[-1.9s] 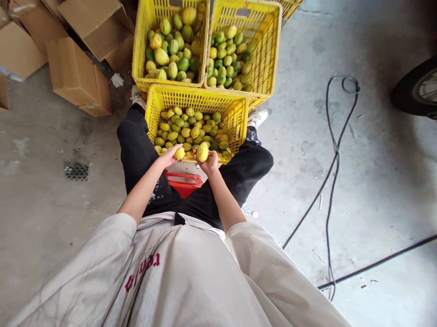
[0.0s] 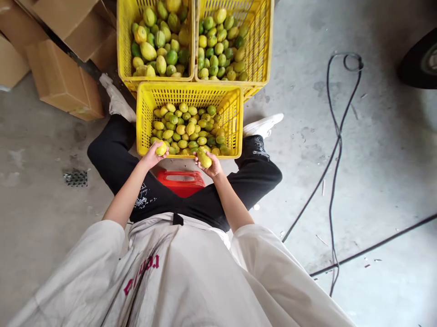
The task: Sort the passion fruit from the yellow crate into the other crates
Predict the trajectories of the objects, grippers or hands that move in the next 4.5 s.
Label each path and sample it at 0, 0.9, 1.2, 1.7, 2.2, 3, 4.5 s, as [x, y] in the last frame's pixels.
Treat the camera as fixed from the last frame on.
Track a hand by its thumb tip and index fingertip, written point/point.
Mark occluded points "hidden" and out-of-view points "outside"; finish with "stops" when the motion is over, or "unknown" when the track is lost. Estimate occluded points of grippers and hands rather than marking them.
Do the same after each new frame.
small yellow passion fruit: [161, 149] [164, 153] [165, 155] [167, 151] [167, 150] [169, 154] [172, 151]
left hand: [166, 141]/[163, 144] [169, 144]/[166, 150] [169, 145]/[169, 149] [170, 142]/[167, 144] [163, 140]/[172, 144] [172, 142]/[169, 148] [170, 143]/[173, 145]

